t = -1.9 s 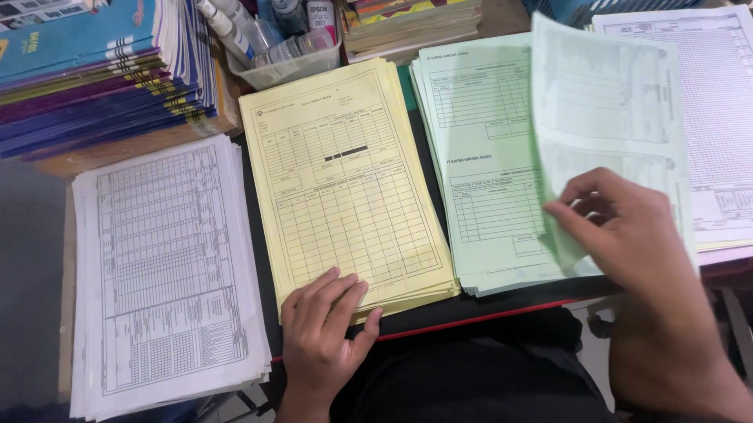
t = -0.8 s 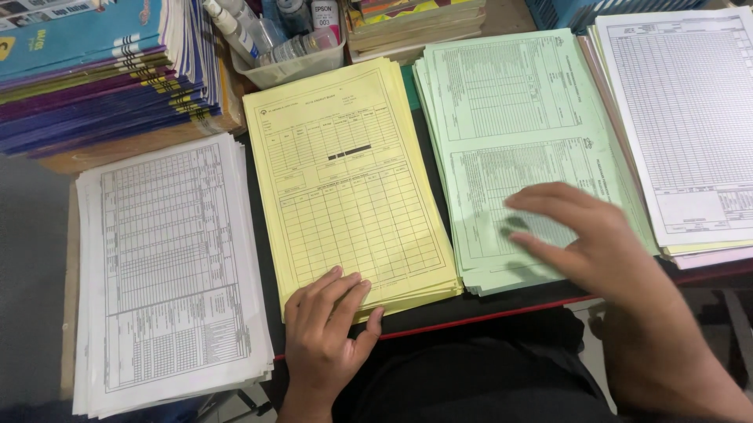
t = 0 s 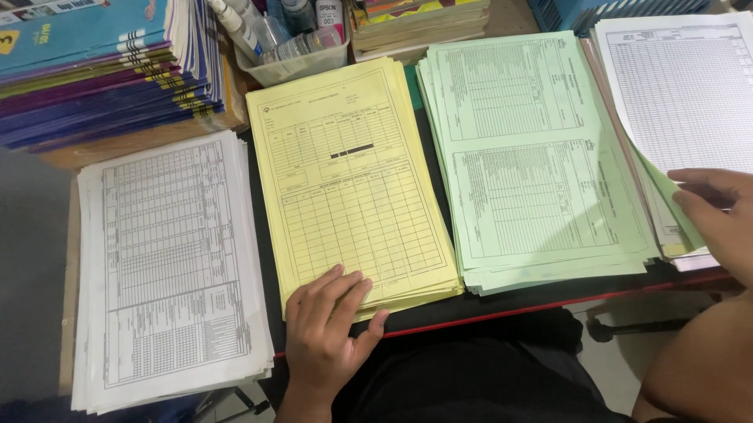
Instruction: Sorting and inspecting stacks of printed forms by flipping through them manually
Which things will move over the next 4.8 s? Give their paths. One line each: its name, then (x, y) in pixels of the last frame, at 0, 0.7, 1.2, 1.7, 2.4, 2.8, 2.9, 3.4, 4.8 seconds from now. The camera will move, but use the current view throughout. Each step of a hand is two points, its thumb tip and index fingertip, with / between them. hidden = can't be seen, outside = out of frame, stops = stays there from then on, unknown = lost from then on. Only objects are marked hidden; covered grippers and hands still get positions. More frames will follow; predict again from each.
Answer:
right hand: (678, 191)/(670, 174) (669, 190)/(698, 174) (656, 190)/(661, 163) (655, 184)/(651, 167) (661, 182)/(653, 163) (657, 183)/(649, 174) (653, 188)/(649, 173) (636, 175)/(656, 167) (651, 161)/(673, 153)

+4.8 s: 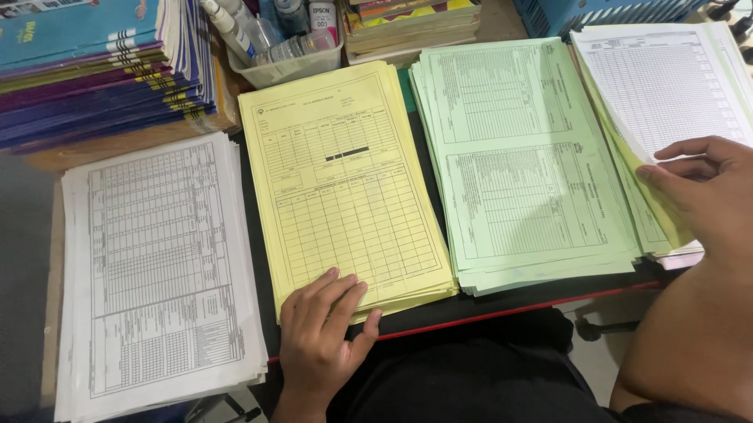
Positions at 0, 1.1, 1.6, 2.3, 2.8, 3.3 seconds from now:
white grid form: (668, 118) (668, 127) (489, 129) (417, 255) (153, 296) (154, 272)
left hand: (379, 308)/(365, 288) (380, 309)/(365, 287) (367, 306)/(345, 293) (268, 379)/(276, 329) (99, 383)/(115, 378) (101, 385)/(120, 353)
right hand: (639, 164)/(659, 156) (640, 184)/(638, 164) (543, 321)/(532, 236) (532, 234)/(538, 243) (513, 232)/(508, 235) (490, 236)/(481, 246)

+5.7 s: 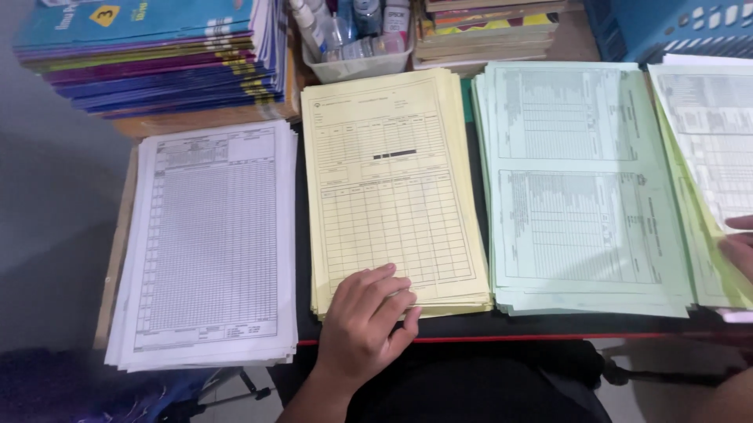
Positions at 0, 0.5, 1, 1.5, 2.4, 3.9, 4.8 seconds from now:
yellow printed form: (712, 165) (726, 173) (531, 204) (448, 213) (370, 204) (396, 201) (396, 201)
green printed forms: hidden hidden (659, 189) (659, 189) (659, 189) (749, 181) (605, 190)
left hand: (416, 304)/(409, 298) (417, 306)/(411, 302) (421, 310)/(407, 304) (411, 312)/(410, 286) (330, 323)/(291, 256) (390, 314)/(365, 278) (389, 316)/(369, 279)
right hand: (724, 238)/(727, 228) (708, 245)/(701, 218) (500, 284)/(482, 270) (435, 375)/(404, 319) (417, 308)/(403, 294) (702, 225)/(713, 207) (511, 293)/(507, 243)

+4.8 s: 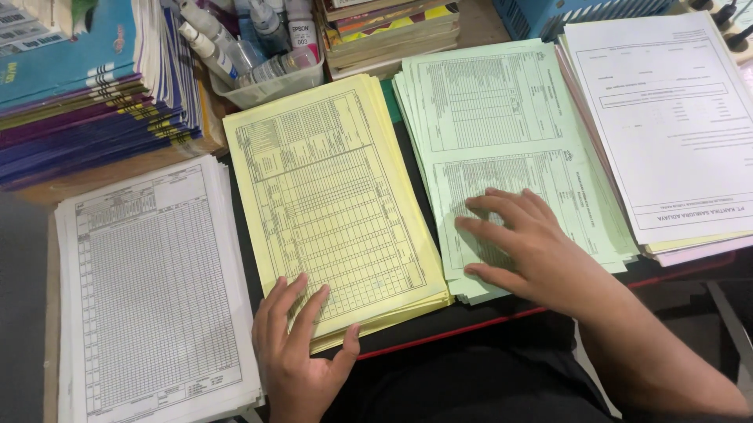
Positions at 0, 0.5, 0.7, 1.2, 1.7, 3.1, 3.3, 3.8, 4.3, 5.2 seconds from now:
green printed forms: (512, 159) (528, 158) (522, 162) (516, 162) (458, 221) (301, 180) (314, 174) (306, 203) (341, 265) (280, 269)
left hand: (355, 323)/(327, 291) (349, 316)/(328, 303) (355, 314)/(336, 305) (370, 315)/(359, 309) (343, 318)/(362, 249) (223, 240)/(99, 205) (241, 249)/(75, 209) (215, 295)/(209, 269) (227, 302)/(147, 310) (178, 321)/(152, 303)
right hand: (468, 274)/(455, 225) (485, 289)/(467, 247) (488, 309)/(468, 257) (514, 284)/(476, 247) (515, 303)/(502, 276) (385, 136)/(400, 145) (416, 64)/(423, 61) (493, 134)/(506, 157) (486, 174)/(491, 150) (485, 201)/(493, 172)

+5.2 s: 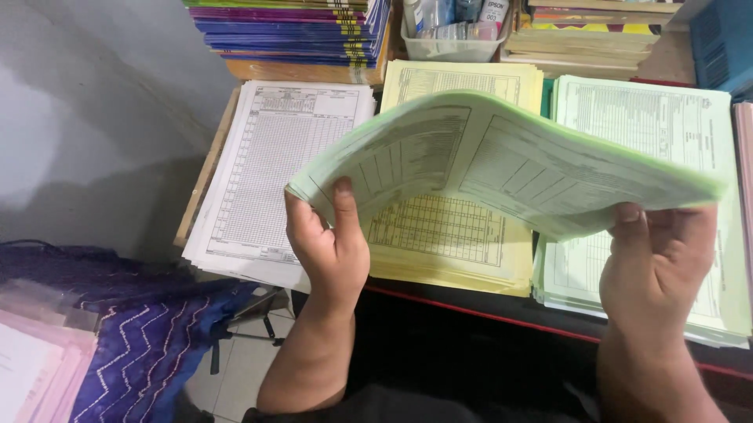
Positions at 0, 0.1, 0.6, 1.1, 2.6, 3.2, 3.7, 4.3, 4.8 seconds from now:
green printed forms: (482, 159) (493, 153) (501, 163) (470, 160) (519, 196) (505, 164) (506, 157) (502, 153) (402, 184)
left hand: (341, 186)/(325, 166) (338, 191)/(310, 180) (282, 187)/(263, 110) (433, 214)/(415, 176) (379, 217)/(372, 187) (380, 194)/(341, 172) (359, 188)/(335, 167) (369, 190)/(356, 167) (312, 197)/(311, 178)
right hand: (630, 207)/(652, 184) (644, 206)/(683, 184) (651, 192)/(659, 169) (532, 263)/(543, 232) (619, 224)/(637, 203) (621, 211)/(686, 185) (622, 201)/(661, 162) (622, 205)/(651, 176) (572, 254)/(553, 236)

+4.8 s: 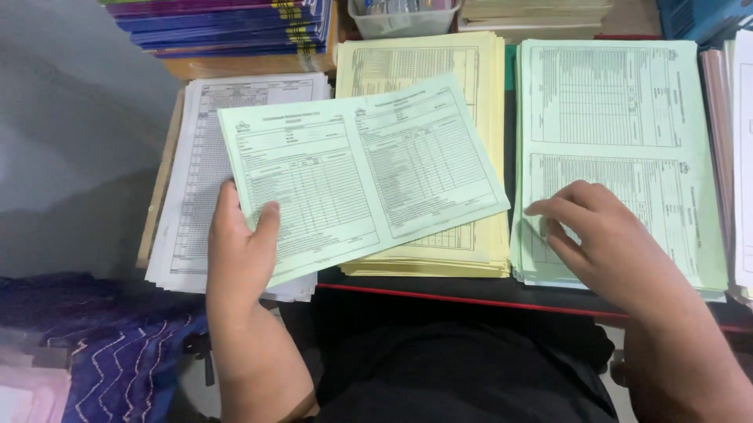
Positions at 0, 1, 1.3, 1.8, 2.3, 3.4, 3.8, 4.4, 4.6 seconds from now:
green printed forms: (365, 176) (365, 174) (364, 175) (365, 175) (375, 175) (384, 133) (380, 144) (435, 153) (447, 126)
green printed forms: (618, 155) (618, 155) (616, 157) (615, 156) (623, 150) (427, 199) (401, 219) (442, 193) (456, 154)
left hand: (269, 203)/(266, 182) (272, 204)/(266, 183) (272, 203)/(265, 183) (273, 203)/(266, 182) (283, 205)/(275, 178) (279, 198)/(279, 176) (311, 210)/(292, 168) (301, 200)/(268, 159) (309, 215)/(278, 189)
right hand: (547, 229)/(527, 213) (534, 237)/(517, 219) (532, 230)/(523, 216) (531, 240)/(519, 219) (586, 225)/(569, 192) (545, 259)/(550, 268) (527, 266)/(521, 264) (580, 162)/(623, 106) (607, 153)/(625, 225)

